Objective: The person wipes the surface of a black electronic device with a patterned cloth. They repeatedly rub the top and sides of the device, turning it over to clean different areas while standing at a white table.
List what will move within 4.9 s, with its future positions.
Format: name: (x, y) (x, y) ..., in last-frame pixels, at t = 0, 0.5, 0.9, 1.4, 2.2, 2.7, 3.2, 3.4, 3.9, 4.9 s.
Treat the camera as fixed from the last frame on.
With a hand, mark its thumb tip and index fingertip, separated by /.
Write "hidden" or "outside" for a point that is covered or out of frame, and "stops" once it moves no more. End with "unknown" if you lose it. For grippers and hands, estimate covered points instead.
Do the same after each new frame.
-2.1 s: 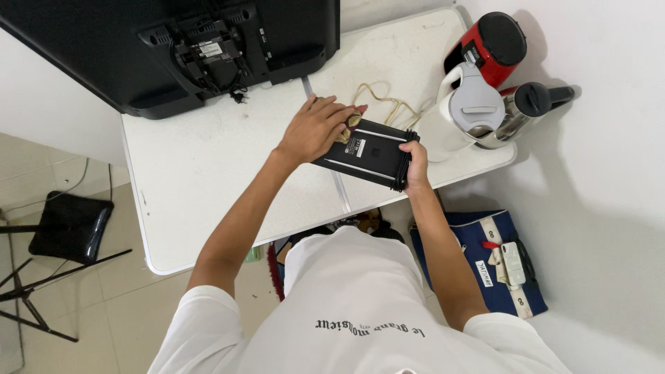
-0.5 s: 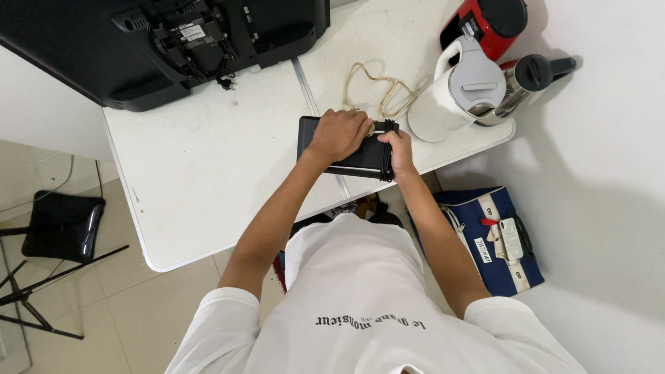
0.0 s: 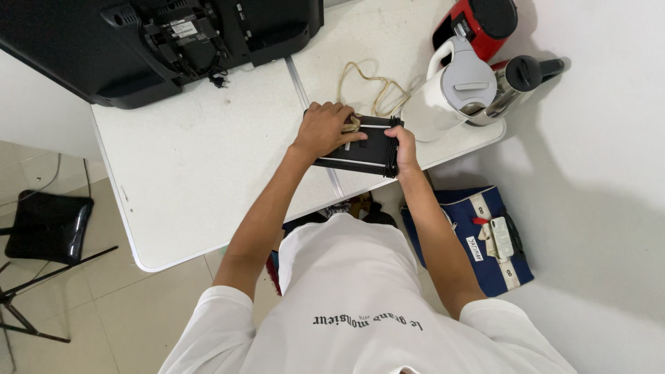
black electronic device with wrapped cord: (351, 144) (370, 137) (373, 114) (368, 102) (392, 93) (386, 118) (379, 126) (377, 123) (368, 118) (383, 112)
patterned beige and red cloth: (348, 124) (344, 105) (374, 117) (363, 100) (406, 105) (389, 116) (369, 120) (352, 110) (371, 122) (395, 126)
left hand: (366, 139)/(349, 116) (359, 113)/(347, 96) (375, 148)/(382, 112) (350, 115)/(375, 94) (388, 124)/(416, 102) (382, 138)/(400, 112) (363, 141)/(381, 117) (359, 130)/(364, 106) (366, 140)/(378, 116) (389, 142)/(407, 123)
right hand: (391, 130)/(383, 131) (414, 125)/(403, 125) (421, 106)/(405, 106) (416, 102)/(400, 102) (438, 94)/(420, 97) (426, 116)/(412, 119) (421, 125)/(401, 127) (418, 121)/(400, 124) (409, 121)/(393, 122) (428, 115)/(412, 117)

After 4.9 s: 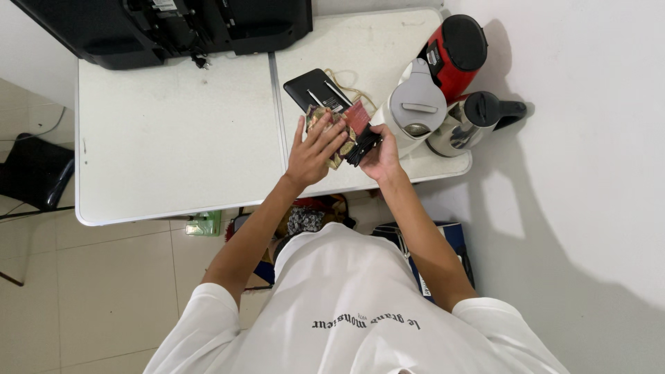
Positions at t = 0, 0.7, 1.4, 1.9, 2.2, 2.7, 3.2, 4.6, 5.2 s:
black electronic device with wrapped cord: (331, 115) (347, 115) (347, 114) (345, 107) (346, 102) (348, 111) (342, 115) (357, 121) (346, 135)
patterned beige and red cloth: (335, 130) (335, 106) (320, 99) (313, 100) (328, 115) (315, 108) (309, 115) (326, 111) (309, 90)
left hand: (329, 145)/(345, 129) (332, 128)/(342, 105) (324, 120)/(332, 97) (316, 121)/(327, 98) (321, 133)/(337, 113) (307, 128)/(322, 107) (299, 138)/(312, 113) (327, 133)/(334, 111) (303, 108)/(308, 83)
right hand: (373, 126)/(360, 126) (389, 126)/(376, 127) (389, 123)/(378, 127) (388, 115)/(380, 117) (386, 115)/(380, 114) (386, 122)/(381, 117) (382, 115)/(375, 111) (398, 123)/(391, 122) (383, 135)/(376, 132)

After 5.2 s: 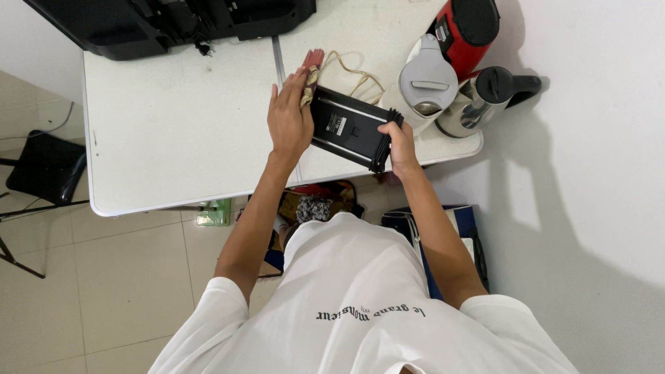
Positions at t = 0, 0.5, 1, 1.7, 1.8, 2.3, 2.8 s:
black electronic device with wrapped cord: (347, 127) (354, 139) (352, 138) (344, 133) (344, 133) (343, 136) (342, 139)
patterned beige and red cloth: (309, 81) (335, 106) (342, 107) (327, 102) (309, 98) (316, 102) (309, 109)
left hand: (303, 99)/(307, 73) (326, 120)/(337, 100) (337, 117)/(346, 90) (323, 121)/(330, 98) (306, 116)/(312, 93) (311, 120)/(317, 98) (305, 131)/(308, 106)

